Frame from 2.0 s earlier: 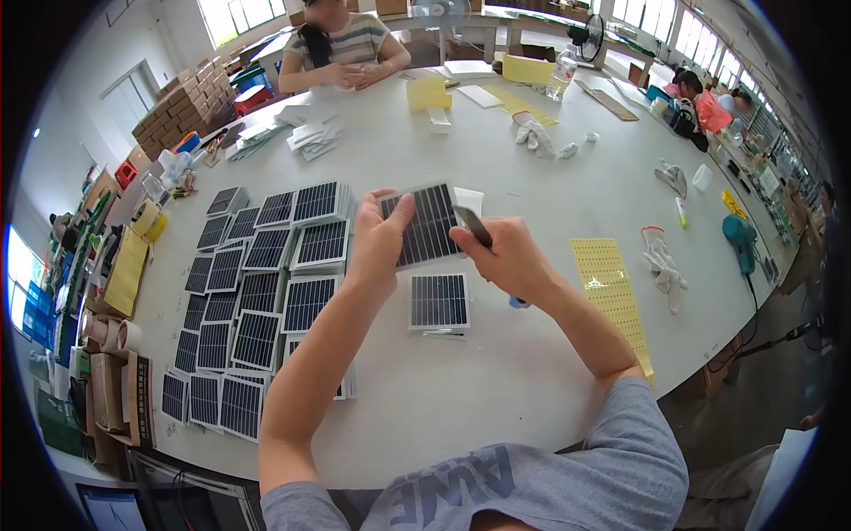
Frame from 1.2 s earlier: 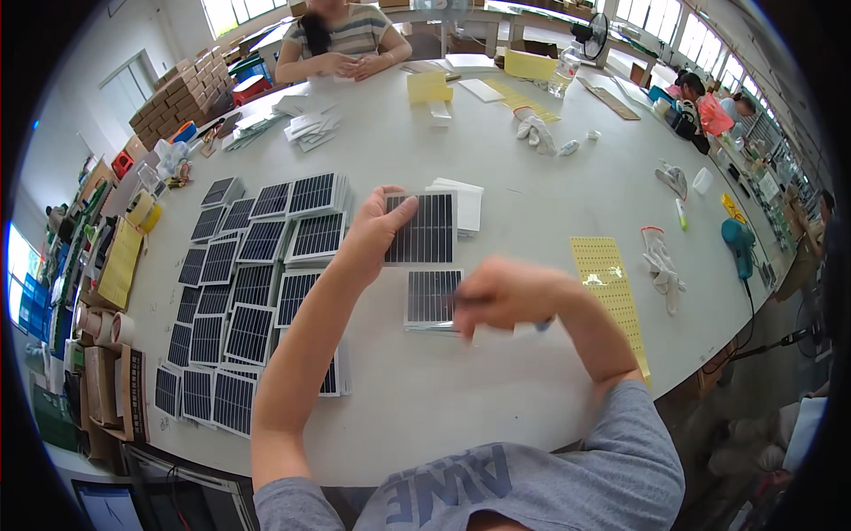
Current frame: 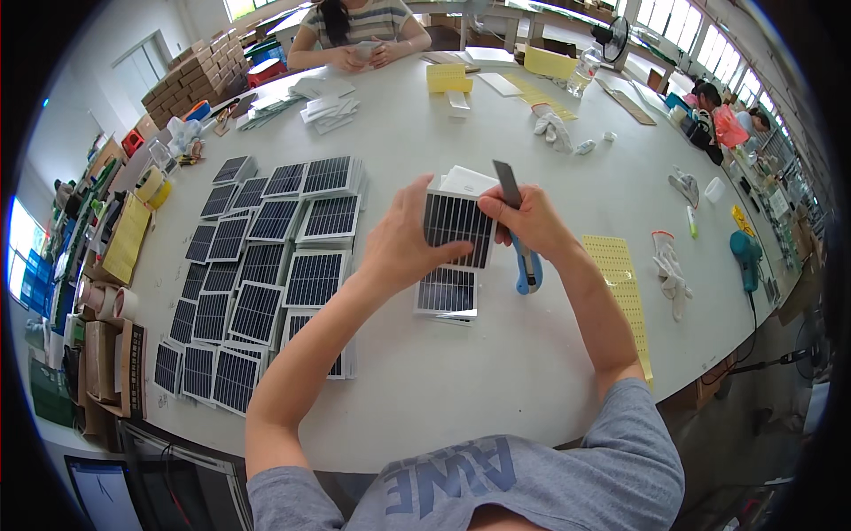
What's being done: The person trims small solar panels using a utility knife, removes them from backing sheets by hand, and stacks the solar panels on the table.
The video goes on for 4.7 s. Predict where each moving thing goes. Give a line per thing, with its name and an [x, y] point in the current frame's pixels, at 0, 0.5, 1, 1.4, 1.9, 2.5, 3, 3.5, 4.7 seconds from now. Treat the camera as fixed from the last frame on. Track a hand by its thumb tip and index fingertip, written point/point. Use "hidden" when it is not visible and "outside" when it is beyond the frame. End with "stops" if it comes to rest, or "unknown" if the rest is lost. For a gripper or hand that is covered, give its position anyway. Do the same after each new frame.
blue utility knife: [521, 232] [536, 222] [520, 231] [504, 239] [498, 246] [486, 261] [534, 223] [525, 212] [558, 214]
small solar panel: [459, 228] [466, 194] hidden hidden hidden hidden hidden hidden hidden
small solar panel: [447, 288] [449, 282] [465, 192] [466, 190] hidden hidden hidden hidden hidden
small solar panel: hidden hidden [449, 285] [454, 253] [469, 194] [469, 194] hidden hidden hidden
small solar panel: hidden hidden hidden [445, 294] [445, 280] [445, 279] [463, 189] [464, 196] hidden
small solar panel: hidden hidden hidden hidden hidden hidden [450, 286] [450, 279] [469, 190]
left hand: [465, 247]/[428, 181] [424, 296]/[420, 250] [416, 317]/[422, 250] [412, 307]/[415, 237] [414, 310]/[412, 247] [415, 312]/[409, 246] [424, 314]/[429, 257] [432, 293]/[427, 245] [435, 198]/[456, 180]
right hand: [476, 204]/[476, 216] [481, 209]/[487, 199] [488, 190]/[492, 183] [471, 234]/[475, 229] [468, 247]/[475, 239] [462, 263]/[468, 256] [485, 204]/[481, 192] [504, 170]/[495, 173] [528, 186]/[540, 169]

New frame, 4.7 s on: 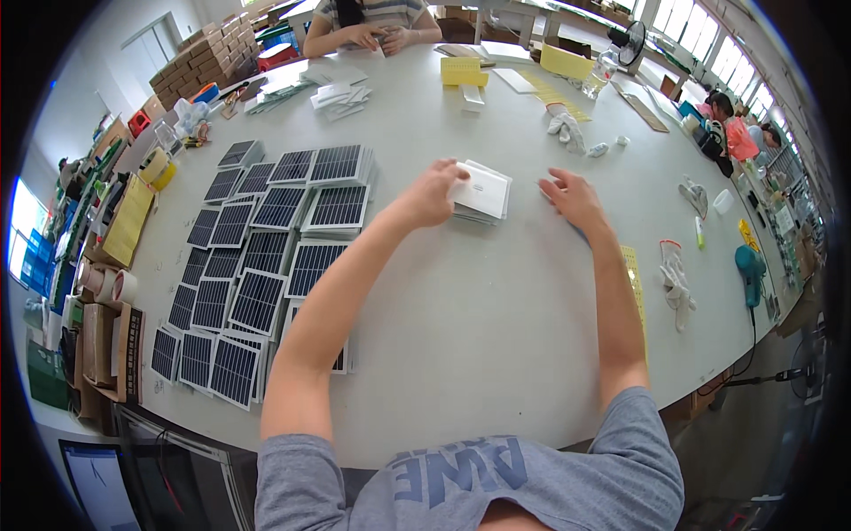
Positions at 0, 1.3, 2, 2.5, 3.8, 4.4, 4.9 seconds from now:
white work glove with orange cuff: [565, 129] [565, 129] [565, 129] [565, 129] [560, 119] [515, 154] [496, 384]
stack of white-backed solar panels: [477, 200] [474, 216] [466, 206] [472, 205] [440, 123] stops
left hand: [445, 195]/[467, 178] [473, 246]/[459, 188] [474, 232]/[455, 198] [474, 225]/[456, 193] [458, 232]/[435, 194] [540, 419]/[562, 378] [454, 307]/[437, 271]
right hand: [539, 188]/[552, 171] [469, 244]/[496, 188] [468, 229]/[454, 195] [483, 207]/[483, 187] [552, 142]/[559, 126] [521, 163]/[522, 162] [534, 373]/[501, 383]

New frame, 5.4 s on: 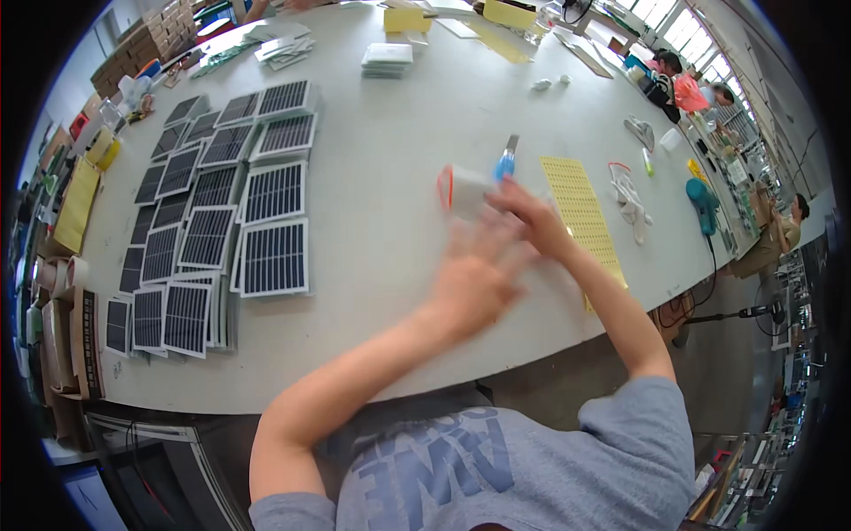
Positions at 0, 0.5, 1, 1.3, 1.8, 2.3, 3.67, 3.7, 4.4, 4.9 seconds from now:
white work glove with orange cuff: [476, 195] [531, 120] [528, 261] [574, 211] stops
stack of small solar panels: [274, 192] [274, 192] [274, 192] [274, 192] [267, 194] [275, 215] [384, 165] [385, 162] [384, 145] [384, 145]
stack of small solar panels: [274, 259] [274, 259] [274, 259] [274, 259] [267, 262] [267, 288] [408, 242] stops
small solar panel: hidden hidden hidden hidden hidden hidden [387, 178] [388, 178] [388, 162] [395, 104]
left hand: [524, 289]/[523, 247] [538, 296]/[545, 258] [411, 342]/[427, 281] [289, 325]/[287, 250] [267, 292]/[272, 231] [245, 303]/[280, 254] [334, 140]/[355, 140] [341, 137]/[362, 137] [363, 215]/[342, 133] [366, 218]/[344, 125]
right hand: [524, 213]/[494, 197] [559, 137]/[536, 116] [558, 260]/[543, 259] [454, 182]/[442, 158] [313, 164]/[308, 168] [299, 189]/[314, 189] [407, 126]/[384, 138] [406, 123]/[383, 137] [396, 147]/[394, 142] [418, 108]/[418, 105]

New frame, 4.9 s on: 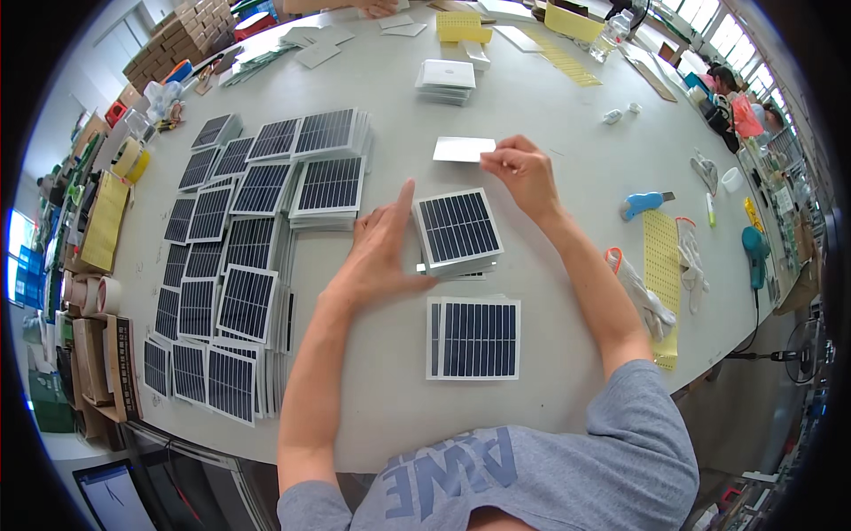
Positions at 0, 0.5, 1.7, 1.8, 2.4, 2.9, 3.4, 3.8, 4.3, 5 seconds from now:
small solar panel: [457, 226] [465, 193] [462, 150] [462, 150] hidden hidden hidden hidden hidden hidden
small solar panel: hidden hidden [457, 219] [458, 214] [462, 153] [461, 156] hidden hidden hidden hidden
small solar panel: hidden hidden hidden hidden [451, 235] [452, 231] [466, 140] [461, 155] hidden hidden
small solar panel: hidden hidden hidden hidden hidden hidden [458, 222] [458, 220] [468, 147] [471, 137]
small solar panel: hidden hidden hidden hidden hidden hidden hidden hidden [461, 227] [455, 174]
left hand: [427, 286]/[405, 178] [439, 278]/[394, 179] [440, 277]/[414, 184] [440, 268]/[398, 174] [429, 226]/[404, 161] [441, 276]/[417, 197] [445, 272]/[408, 183] [442, 269]/[409, 191] [440, 270]/[416, 188] [447, 222]/[385, 144]
right hand: [489, 155]/[489, 150] [474, 183]/[478, 170] [477, 172]/[480, 176] [474, 174]/[477, 184] [498, 133]/[495, 146] [460, 225]/[456, 182] [500, 133]/[496, 134] [473, 210]/[473, 190] [485, 163]/[484, 158] [486, 153]/[472, 170]

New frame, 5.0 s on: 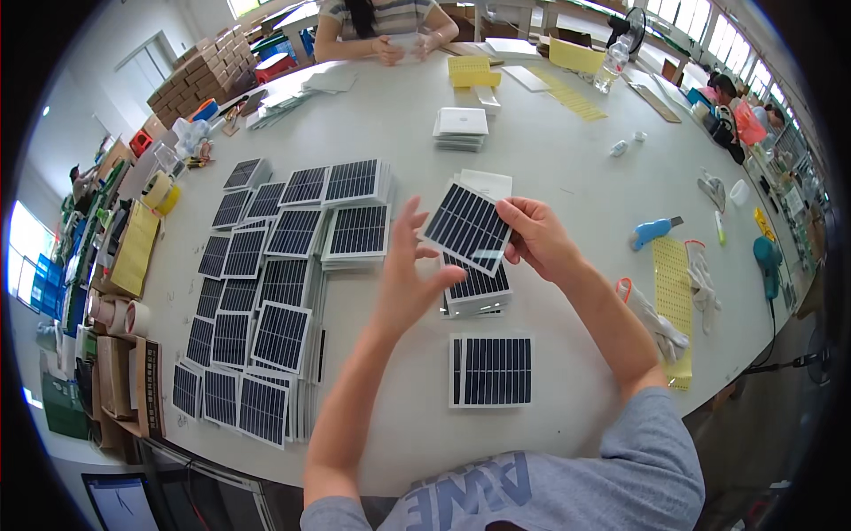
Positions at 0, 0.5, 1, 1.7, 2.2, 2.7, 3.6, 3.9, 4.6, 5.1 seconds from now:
small solar panel: [468, 228] [479, 197] [474, 198] [474, 198] [474, 198] [474, 198] [474, 198] [474, 198] hidden hidden
small solar panel: [476, 277] [476, 277] [471, 259] [473, 231] [492, 229] [449, 267] [443, 240] [482, 181] [485, 189] [485, 189]
small solar panel: hidden hidden hidden hidden hidden hidden [473, 272] [473, 272] [467, 258] [470, 231]
left hand: [466, 266]/[409, 196] [439, 248]/[427, 204] [468, 293]/[431, 225] [477, 275]/[455, 220] [463, 272]/[459, 224] [461, 251]/[419, 230] [418, 226]/[423, 209] [440, 244]/[415, 216] [468, 289]/[434, 235] [436, 240]/[413, 201]
right hand: [500, 200]/[488, 216] [514, 190]/[500, 196] [497, 221]/[495, 222] [505, 202]/[501, 211] [518, 193]/[512, 203] [481, 252]/[480, 250] [479, 254]/[476, 244] [516, 199]/[512, 186] [484, 239]/[484, 244] [491, 219]/[486, 208]

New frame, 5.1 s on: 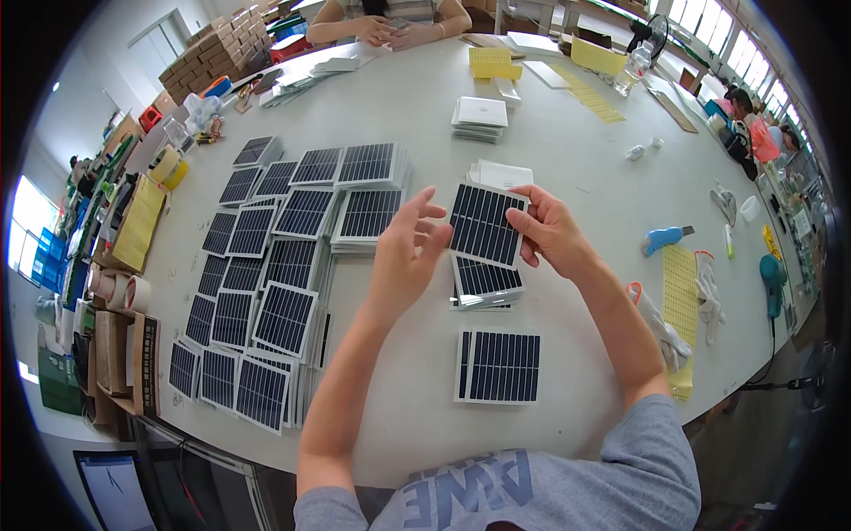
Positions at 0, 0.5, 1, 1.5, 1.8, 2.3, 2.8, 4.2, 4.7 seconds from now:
small solar panel: [487, 223] [487, 220] [518, 174] [501, 184] stops
small solar panel: [487, 272] [487, 272] [487, 272] [491, 263] [488, 255] [472, 228] [468, 223] [490, 240] [490, 235]
left hand: [451, 230]/[430, 188] [468, 253]/[449, 197] [486, 268]/[458, 209] [483, 290]/[471, 225] [480, 255]/[472, 217] [474, 214]/[464, 201] [447, 195]/[465, 193] [438, 203]/[465, 200] [430, 203]/[464, 198]
right hand: [508, 212]/[503, 201] [515, 206]/[497, 189] [538, 176]/[542, 158] [521, 196]/[517, 178] [497, 234]/[495, 227] [483, 251]/[496, 235] [482, 249]/[487, 231] [487, 258]/[487, 240] [489, 251]/[484, 233]

